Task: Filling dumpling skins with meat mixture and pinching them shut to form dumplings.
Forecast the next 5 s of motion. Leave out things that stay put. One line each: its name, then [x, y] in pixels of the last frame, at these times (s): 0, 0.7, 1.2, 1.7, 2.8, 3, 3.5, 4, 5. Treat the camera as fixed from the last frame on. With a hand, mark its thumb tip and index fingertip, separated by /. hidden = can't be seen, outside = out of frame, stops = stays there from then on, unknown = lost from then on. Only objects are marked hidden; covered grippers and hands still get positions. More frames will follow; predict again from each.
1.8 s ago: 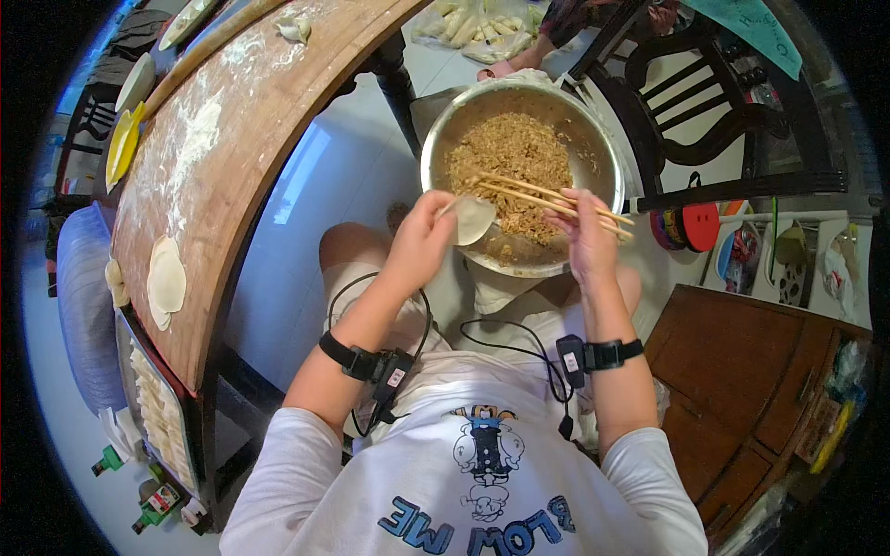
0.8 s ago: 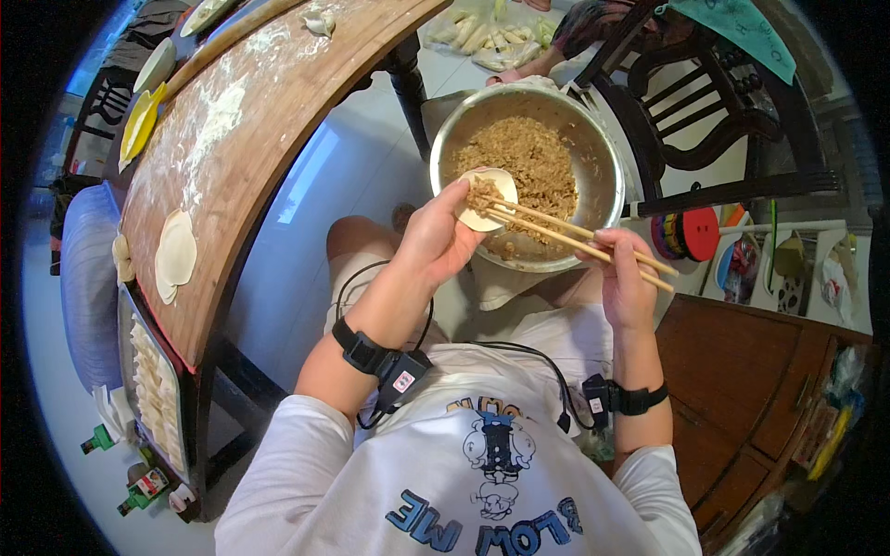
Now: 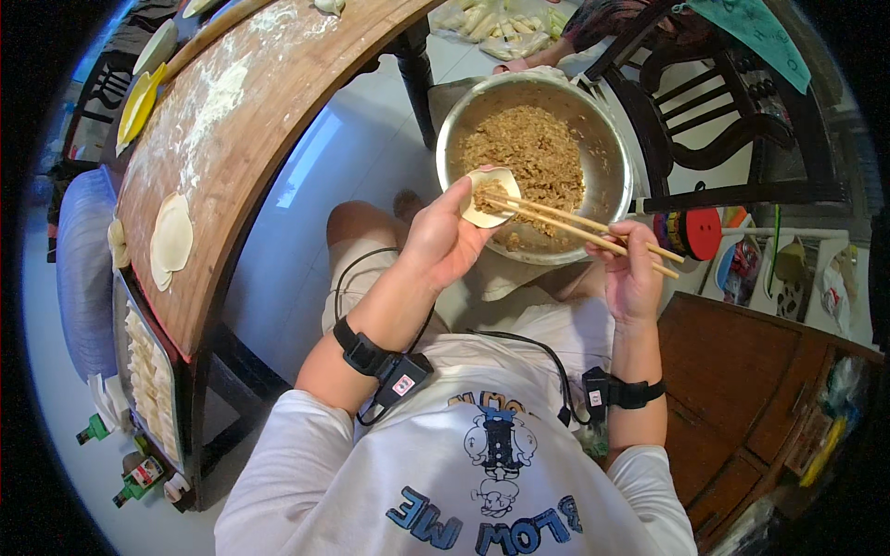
pair of wooden chopsticks: [584, 232] [551, 265] stops
white dumpling wrapper: [489, 197] [508, 213] [534, 264] [533, 263] [580, 280] [573, 285] [572, 336] [562, 329] [546, 315]
left hand: [465, 176]/[497, 170] [476, 184]/[511, 186] [558, 292]/[566, 243] [559, 286]/[568, 229] [557, 267]/[569, 255] [560, 292]/[572, 257] [583, 388]/[597, 272] [558, 355]/[592, 305] [531, 324]/[556, 287]
right hand: [642, 231]/[616, 226] [576, 256]/[575, 230] [566, 268]/[579, 259] [563, 272]/[569, 252] [555, 309]/[558, 208] [577, 302]/[550, 225] [609, 354]/[559, 277] [557, 374]/[530, 302] [526, 334]/[545, 299]

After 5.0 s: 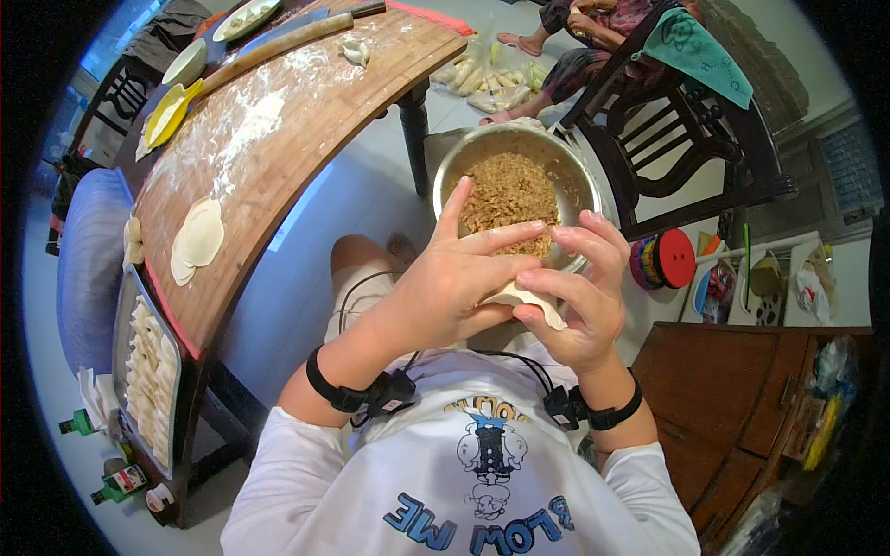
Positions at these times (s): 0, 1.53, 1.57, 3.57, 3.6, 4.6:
pair of wooden chopsticks: [532, 287] [532, 287] [532, 287] [532, 287] [532, 287] [539, 219]
white dumpling wrapper: [528, 299] [411, 162] [406, 144] [371, 44] [371, 44] hidden
white dumpling wrapper: [202, 236] [202, 236] [202, 236] [435, 211] [449, 219] [475, 256]
left hand: [517, 309]/[535, 274] [414, 192]/[405, 136] [396, 184]/[380, 131] [414, 221]/[415, 209] [431, 228]/[432, 217] [458, 257]/[469, 248]
right hand: [514, 307]/[526, 277] [425, 144]/[428, 145] [416, 125]/[421, 127] [517, 203]/[504, 187] [544, 217]/[532, 201] [536, 215]/[535, 214]

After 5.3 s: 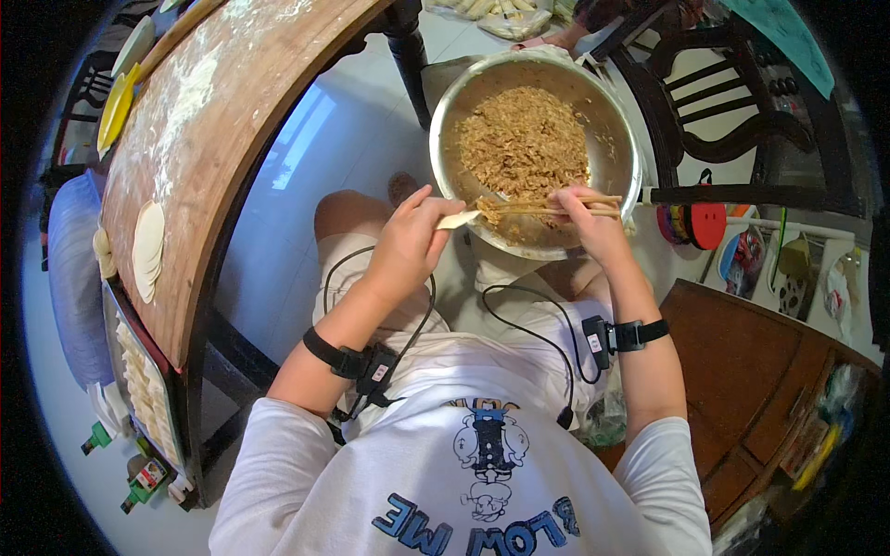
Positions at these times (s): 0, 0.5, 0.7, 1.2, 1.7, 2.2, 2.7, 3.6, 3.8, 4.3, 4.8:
pair of wooden chopsticks: [553, 206] [610, 195] [620, 198] [641, 225] [626, 227] [652, 205] [631, 236] [620, 237] [606, 231] [635, 239] [596, 227]
white dumpling wrapper: [458, 218] [453, 152] [506, 159] [517, 180] [516, 187] [509, 190] [504, 192] [506, 208] [513, 212] [484, 195] [478, 205]
left hand: [446, 230]/[456, 210] [434, 137]/[448, 124] [483, 139]/[511, 128] [488, 157]/[519, 146] [486, 167]/[520, 156] [481, 164]/[514, 158] [476, 169]/[507, 162] [478, 177]/[522, 174] [482, 178]/[526, 176] [458, 173]/[490, 167] [456, 183]/[483, 180]
right hand: [559, 194]/[553, 200] [650, 192]/[626, 189] [671, 202]/[644, 198] [703, 229]/[673, 221] [692, 231]/[660, 226] [719, 229]/[693, 221] [704, 242]/[665, 228] [693, 230]/[662, 230] [678, 223]/[648, 222] [659, 220]/[635, 222] [585, 213]/[582, 209]

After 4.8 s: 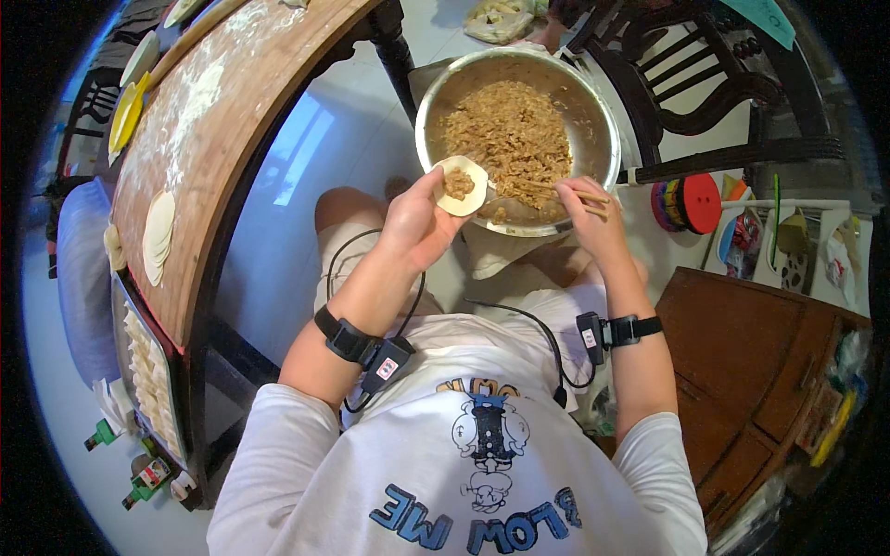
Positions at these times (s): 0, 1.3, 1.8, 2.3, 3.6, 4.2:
pair of wooden chopsticks: [573, 197] [616, 204] [596, 206] [595, 191] hidden hidden
white dumpling wrapper: [459, 185] [493, 165] [492, 173] [484, 174] [513, 220] [502, 245]
left hand: [438, 167]/[464, 164] [468, 147]/[495, 140] [462, 155]/[498, 143] [453, 155]/[489, 140] [475, 186]/[525, 185] [526, 277]/[533, 212]
right hand: [564, 188]/[562, 186] [668, 211]/[644, 208] [666, 210]/[638, 208] [663, 191]/[637, 191] [530, 255]/[534, 245] [536, 245]/[553, 233]

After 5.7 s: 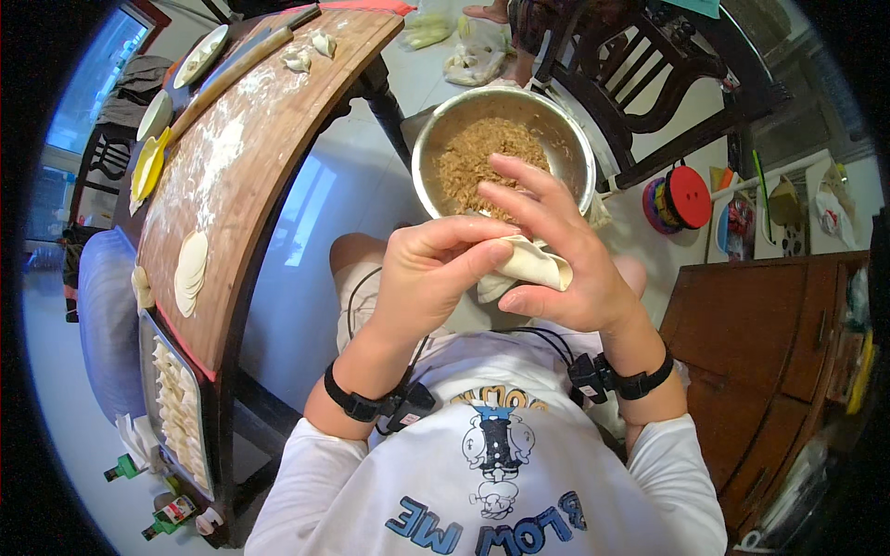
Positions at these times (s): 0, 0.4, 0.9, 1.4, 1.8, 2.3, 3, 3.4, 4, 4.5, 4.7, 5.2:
white dumpling wrapper: [533, 264] [532, 254] [532, 307] [528, 300] [526, 294] [523, 288] [509, 234] [478, 210] [303, 107] [295, 77] stops
left hand: [501, 248]/[514, 227] [504, 251]/[512, 231] [543, 381]/[569, 241] [542, 302]/[520, 289] [527, 281]/[534, 256] [533, 316]/[544, 253] [514, 277]/[520, 232] [484, 240]/[486, 208] [294, 199]/[254, 160] [274, 202]/[244, 174] [261, 205]/[233, 182] [216, 280]/[205, 274]
right hand: [497, 300]/[493, 183] [516, 263]/[481, 188] [575, 313]/[487, 252] [536, 301]/[485, 233] [540, 318]/[507, 218] [557, 313]/[541, 173] [536, 209]/[510, 196] [504, 218]/[519, 224] [314, 88]/[321, 82] [292, 66]/[304, 56] [238, 86]/[248, 72] [206, 229]/[206, 221]

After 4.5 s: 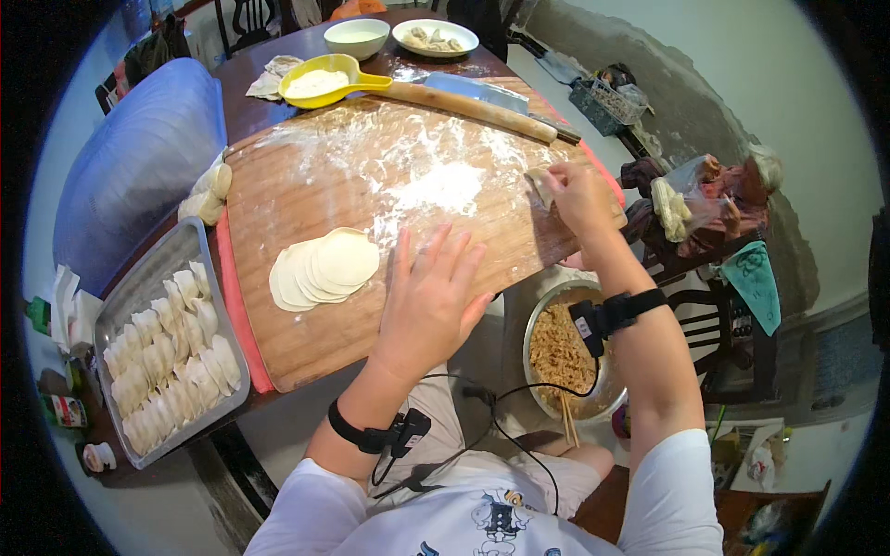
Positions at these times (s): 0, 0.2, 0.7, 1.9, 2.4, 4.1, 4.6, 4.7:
pair of wooden chopsticks: [569, 420] [569, 420] [569, 420] [569, 420] [569, 420] [598, 395] [581, 404] [581, 406]
white dumpling wrapper: [345, 260] [345, 260] [354, 254] [544, 378] [549, 394] [542, 390] [533, 381] [531, 380]
left hand: [483, 297]/[479, 249] [480, 295]/[475, 253] [374, 315]/[368, 300] [545, 373]/[549, 363] [548, 388]/[552, 380] [540, 382]/[545, 377] [529, 372]/[537, 367] [527, 370]/[535, 366]
right hand: [543, 176]/[551, 173] [522, 159]/[530, 151] [361, 228]/[363, 219] [588, 419]/[581, 399] [590, 447]/[590, 422] [597, 395]/[595, 391] [583, 403]/[581, 400] [582, 405]/[579, 401]

